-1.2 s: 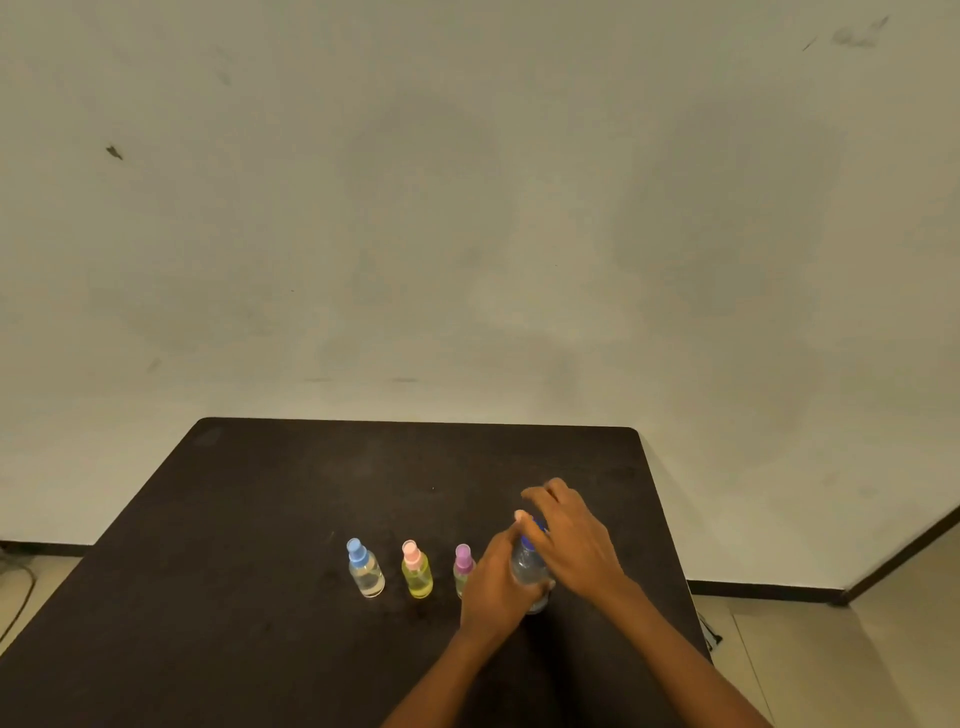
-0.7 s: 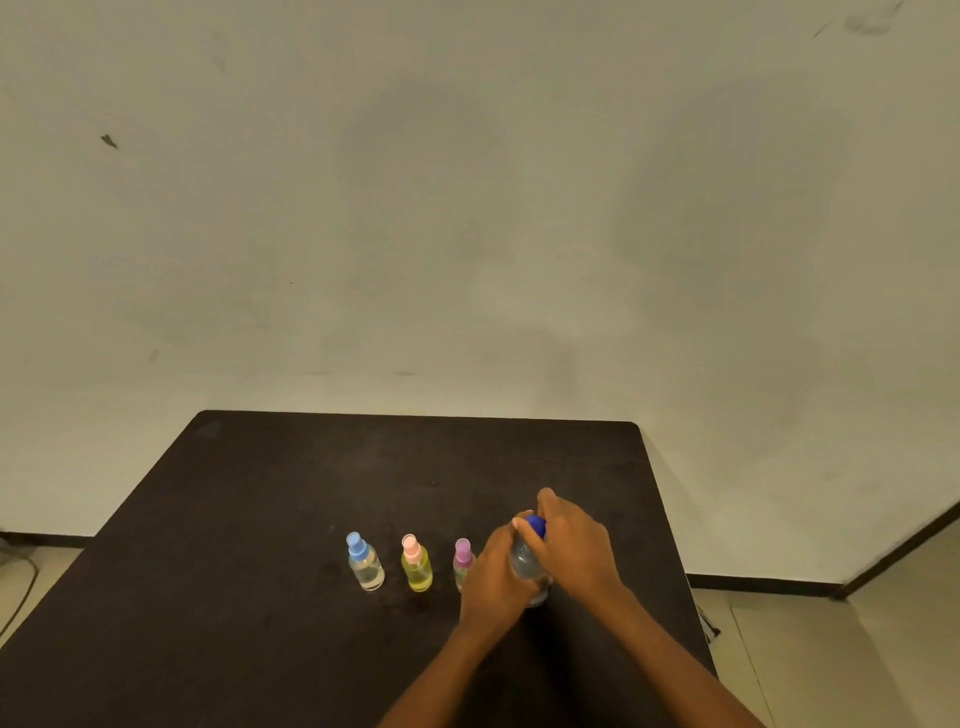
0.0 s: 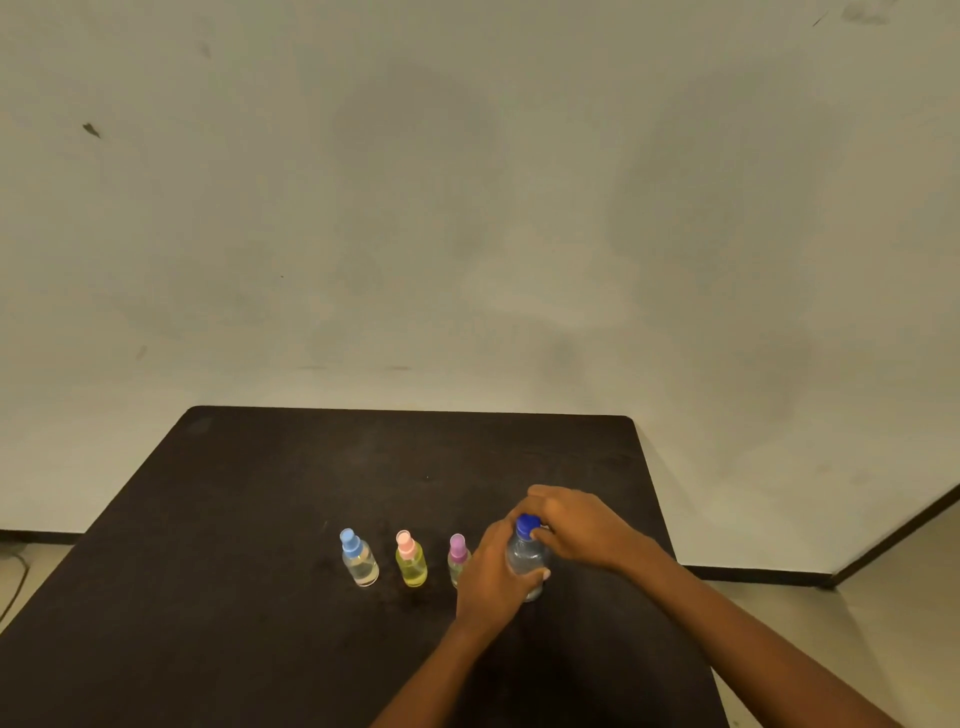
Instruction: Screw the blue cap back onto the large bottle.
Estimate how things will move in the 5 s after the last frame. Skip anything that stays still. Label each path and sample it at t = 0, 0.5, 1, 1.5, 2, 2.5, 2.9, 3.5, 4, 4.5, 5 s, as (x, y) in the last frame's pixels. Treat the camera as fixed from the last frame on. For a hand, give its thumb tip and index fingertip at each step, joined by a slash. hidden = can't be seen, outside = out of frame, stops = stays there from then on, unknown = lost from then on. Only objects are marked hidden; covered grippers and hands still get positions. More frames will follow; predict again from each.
right hand: (526, 525)/(513, 510) (522, 528)/(516, 506) (518, 531)/(518, 510) (514, 533)/(522, 509) (503, 529)/(526, 506) (514, 523)/(509, 503) (515, 528)/(514, 512) (509, 527)/(515, 511) (511, 543)/(517, 530) (508, 529)/(514, 528) (520, 532)/(516, 507)

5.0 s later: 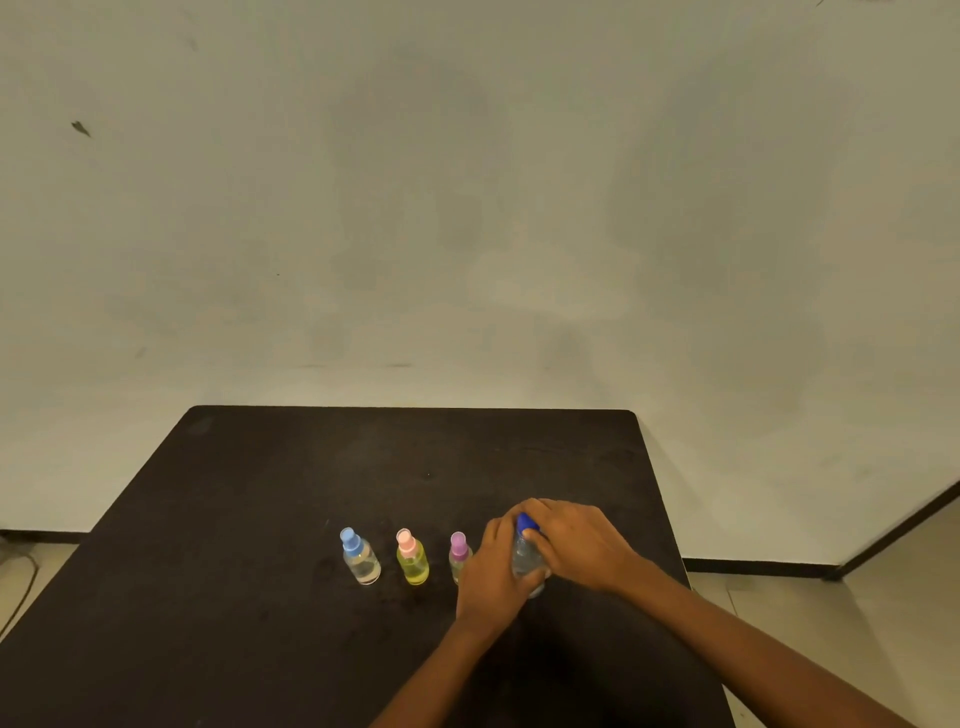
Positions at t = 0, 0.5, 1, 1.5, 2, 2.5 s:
left hand: (546, 557)/(522, 505) (542, 562)/(523, 501) (540, 562)/(520, 502) (538, 563)/(523, 512) (519, 587)/(492, 527) (476, 608)/(485, 588)
right hand: (520, 530)/(516, 505) (513, 529)/(519, 499) (511, 529)/(524, 500) (521, 523)/(538, 498) (525, 557)/(552, 499) (505, 583)/(534, 530)

